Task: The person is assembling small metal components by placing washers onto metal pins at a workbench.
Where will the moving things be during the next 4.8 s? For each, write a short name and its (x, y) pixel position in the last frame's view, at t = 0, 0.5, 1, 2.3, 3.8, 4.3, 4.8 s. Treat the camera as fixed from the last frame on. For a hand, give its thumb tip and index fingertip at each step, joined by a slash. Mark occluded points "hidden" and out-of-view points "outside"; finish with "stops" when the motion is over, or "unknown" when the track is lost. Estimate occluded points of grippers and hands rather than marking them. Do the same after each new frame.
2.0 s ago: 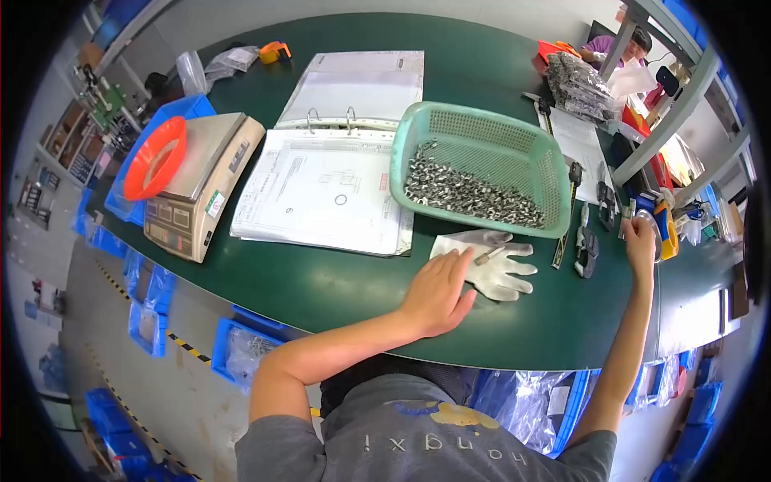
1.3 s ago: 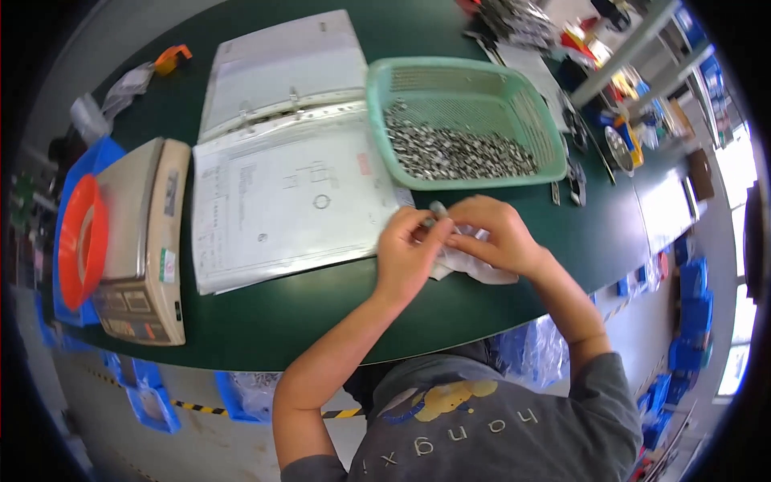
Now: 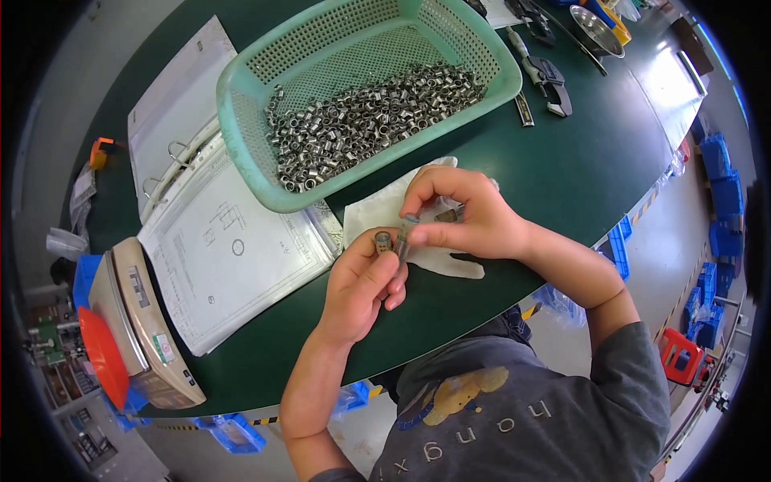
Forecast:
clear plastic pin tube: (383, 247) (384, 247) (397, 259) hidden (459, 271) (406, 266) (369, 268)
clear plastic pin tube: (404, 242) (401, 252) (420, 249) hidden hidden (446, 210) (448, 178)
left hand: (383, 249)/(406, 239) (379, 248)/(409, 238) (393, 259)/(406, 204) (443, 281)/(417, 210) (457, 285)/(444, 274) (432, 274)/(419, 246) (380, 265)/(373, 239)
right hand: (415, 226)/(409, 213) (416, 222)/(401, 218) (418, 224)/(416, 213) (427, 279)/(431, 259) (451, 300)/(473, 257) (434, 240)/(440, 228) (443, 188)/(438, 180)

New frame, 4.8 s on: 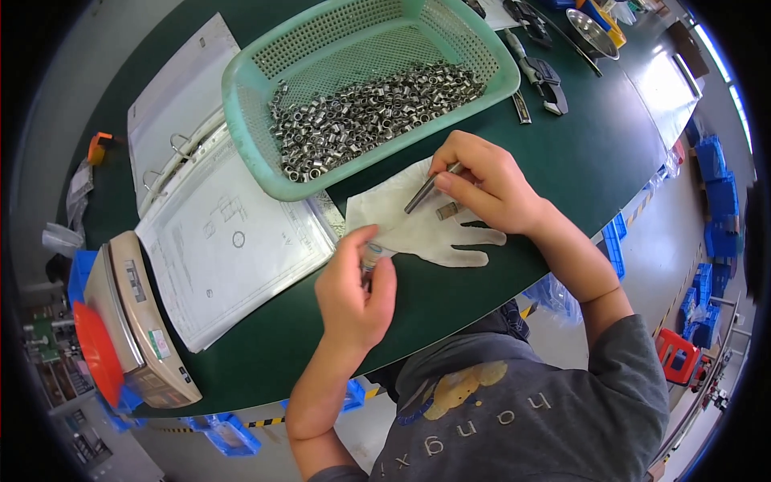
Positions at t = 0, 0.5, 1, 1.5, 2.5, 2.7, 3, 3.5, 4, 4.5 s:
clear plastic pin tube: (370, 261) (400, 280) (417, 273) hidden hidden hidden (435, 267) (427, 260) (407, 257) (416, 260)
clear plastic pin tube: (448, 172) hidden hidden hidden hidden hidden hidden hidden (447, 229) (445, 239)
left hand: (381, 258)/(374, 232) (417, 276)/(395, 224) (428, 281)/(410, 223) (425, 262)/(413, 247) (478, 341)/(459, 331) (467, 308)/(445, 302) (437, 279)/(418, 274) (430, 272)/(411, 267) (417, 267)/(399, 266) (422, 270)/(405, 268)
right hand: (444, 182)/(439, 175) (409, 271)/(427, 249) (425, 280)/(426, 261) (426, 273)/(452, 250) (458, 317)/(486, 291) (449, 301)/(474, 272) (426, 292)/(445, 264) (433, 270)/(430, 251) (434, 251)/(426, 233) (434, 263)/(417, 245)

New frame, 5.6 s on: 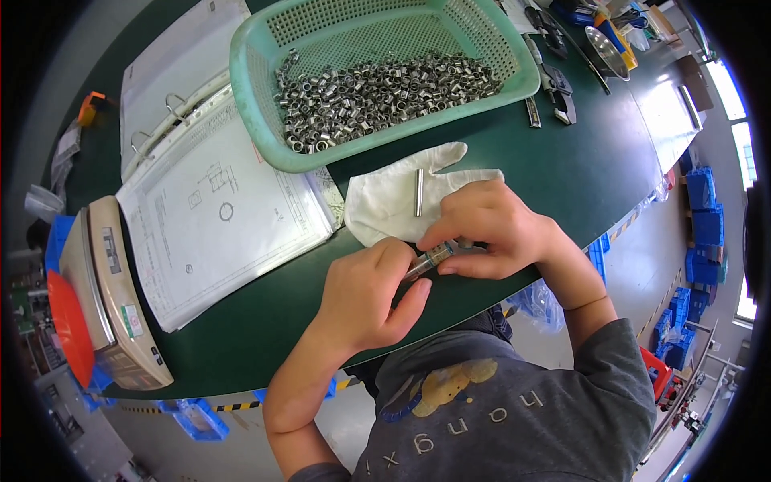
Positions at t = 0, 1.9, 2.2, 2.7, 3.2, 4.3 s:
clear plastic pin tube: (428, 261) hidden hidden (374, 238) (332, 213) (352, 217)
clear plastic pin tube: (465, 243) hidden hidden (455, 192) (422, 234) (390, 263)
left hand: (425, 281)/(408, 268) (467, 333)/(431, 339) (464, 345)/(432, 355) (364, 251)/(388, 271) (334, 224)/(370, 215) (362, 232)/(377, 235)
right hand: (446, 271)/(430, 244) (465, 305)/(484, 297) (462, 319)/(484, 307) (457, 205)/(449, 182) (420, 242)/(411, 225) (412, 261)/(401, 252)

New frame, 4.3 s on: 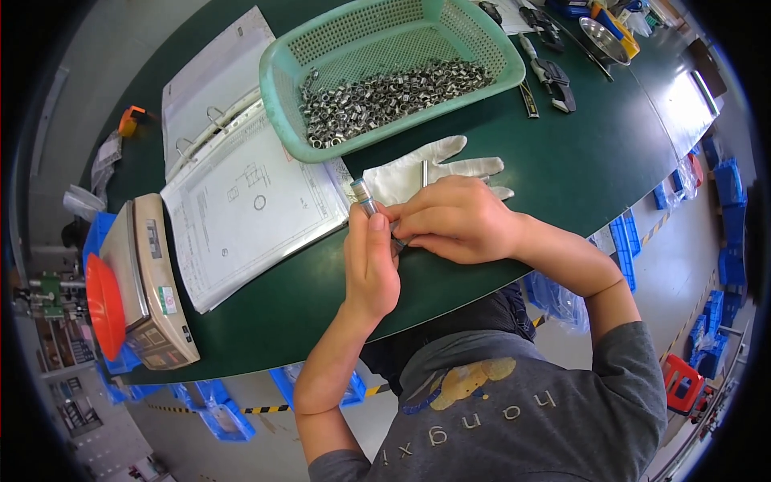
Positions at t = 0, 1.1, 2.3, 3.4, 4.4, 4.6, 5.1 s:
steel gauge pin: hidden hidden (433, 293) hidden (405, 181) stops
clear plastic pin tube: (366, 202) (381, 239) hidden (427, 237) (436, 252) (477, 191) hidden
clear plastic pin tube: (398, 240) (465, 155) stops
left hand: (374, 214)/(390, 220) (409, 236)/(390, 222) (432, 302)/(410, 295) (414, 265)/(408, 271) (439, 262)/(432, 243) (433, 227)/(412, 195) (405, 199)/(396, 190)
right hand: (421, 242)/(408, 231) (413, 250)/(423, 220) (444, 296)/(468, 262) (443, 278)/(452, 245) (460, 262)/(458, 242) (489, 201)/(487, 179) (436, 191)/(429, 182)

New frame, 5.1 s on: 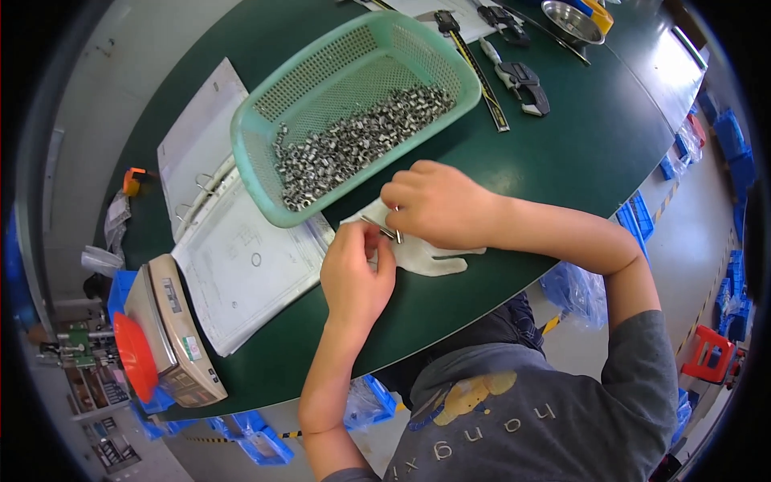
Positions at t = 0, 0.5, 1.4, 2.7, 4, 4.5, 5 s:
steel gauge pin: (398, 227) (385, 238) (341, 101) (310, 118) (303, 119) (301, 124) (317, 110)
small metal ring: hidden hidden (307, 127) (295, 134) (286, 132) (291, 134) hidden
left hand: (387, 241)/(376, 234) (316, 252)/(319, 268) (297, 123)/(299, 121) (293, 130)/(289, 124) (287, 137)/(281, 125) (296, 135)/(285, 126) (341, 177)/(339, 171)
right hand: (415, 228)/(407, 221) (397, 230)/(398, 218) (362, 103)/(353, 91) (321, 124)/(312, 113) (320, 122)/(310, 108) (313, 135)/(305, 120) (327, 116)/(325, 101)

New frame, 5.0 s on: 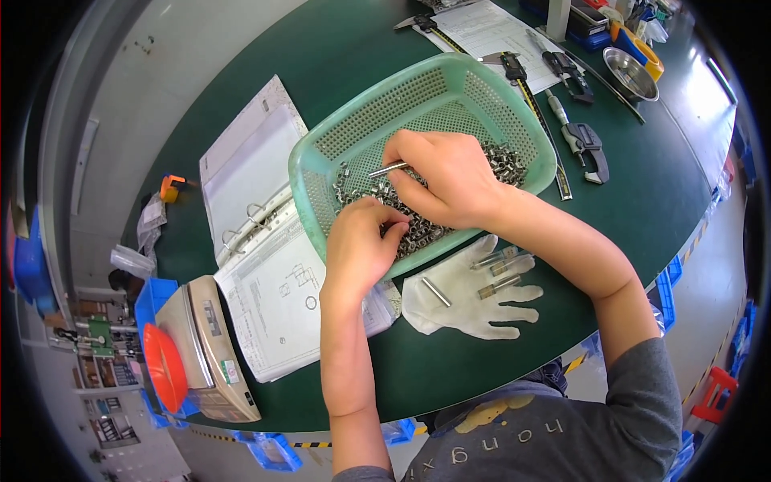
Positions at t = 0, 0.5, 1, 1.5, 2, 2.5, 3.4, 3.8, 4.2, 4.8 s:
steel gauge pin: (389, 169) (393, 172) (392, 176) (382, 179) (383, 185) (348, 172) (383, 182) (374, 182) (374, 184) (380, 164)
left hand: (401, 228)/(399, 221) (368, 203)/(364, 200) (376, 213)/(371, 216) (360, 192)/(353, 174) (370, 192)/(361, 177) (326, 184)/(322, 181) (380, 221)/(380, 213) (347, 187)/(353, 175) (371, 194)/(364, 173) (371, 216)/(365, 211)
right hand: (398, 174)/(397, 158) (401, 177)/(400, 163) (400, 179)/(399, 166) (395, 184)/(393, 170) (388, 191)/(381, 171) (433, 123)/(438, 114) (394, 182)/(412, 177) (390, 182)/(406, 176) (388, 187)/(404, 177) (392, 167)/(390, 150)

